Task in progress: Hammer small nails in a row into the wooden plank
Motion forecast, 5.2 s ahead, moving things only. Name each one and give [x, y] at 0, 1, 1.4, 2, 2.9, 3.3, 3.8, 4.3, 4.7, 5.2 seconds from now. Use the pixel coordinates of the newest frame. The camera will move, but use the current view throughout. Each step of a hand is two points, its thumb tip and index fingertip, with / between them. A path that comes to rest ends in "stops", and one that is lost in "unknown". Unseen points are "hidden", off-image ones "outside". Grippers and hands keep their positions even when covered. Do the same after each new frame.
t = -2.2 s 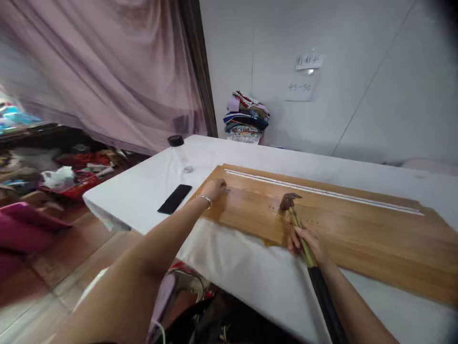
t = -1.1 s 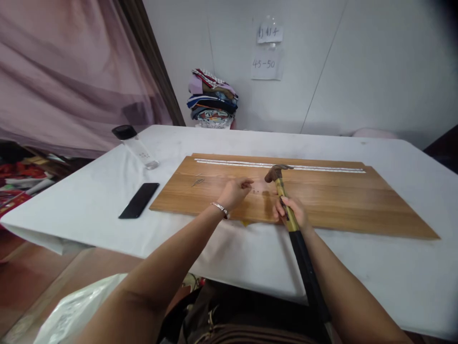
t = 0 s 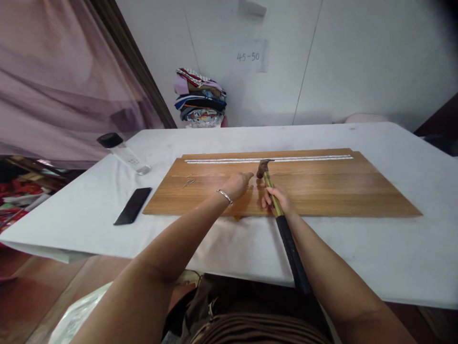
left hand: [245, 183]/[251, 178] [245, 183]/[247, 171] [223, 181]/[223, 179] [222, 177]/[218, 177] stops
right hand: [266, 187]/[262, 186] [266, 188]/[262, 186] [259, 199]/[254, 194] [262, 195]/[255, 192] [260, 194]/[254, 193] stops

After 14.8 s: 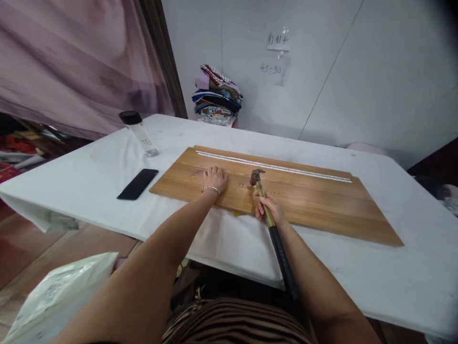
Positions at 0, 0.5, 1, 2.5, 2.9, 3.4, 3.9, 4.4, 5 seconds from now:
left hand: [225, 174]/[223, 174] [226, 174]/[224, 175] [226, 174]/[224, 175] [225, 174]/[223, 174] [225, 174]/[224, 175] [228, 173]/[224, 175] [230, 176]/[224, 174] [234, 178]/[225, 173] [228, 174]/[225, 174]

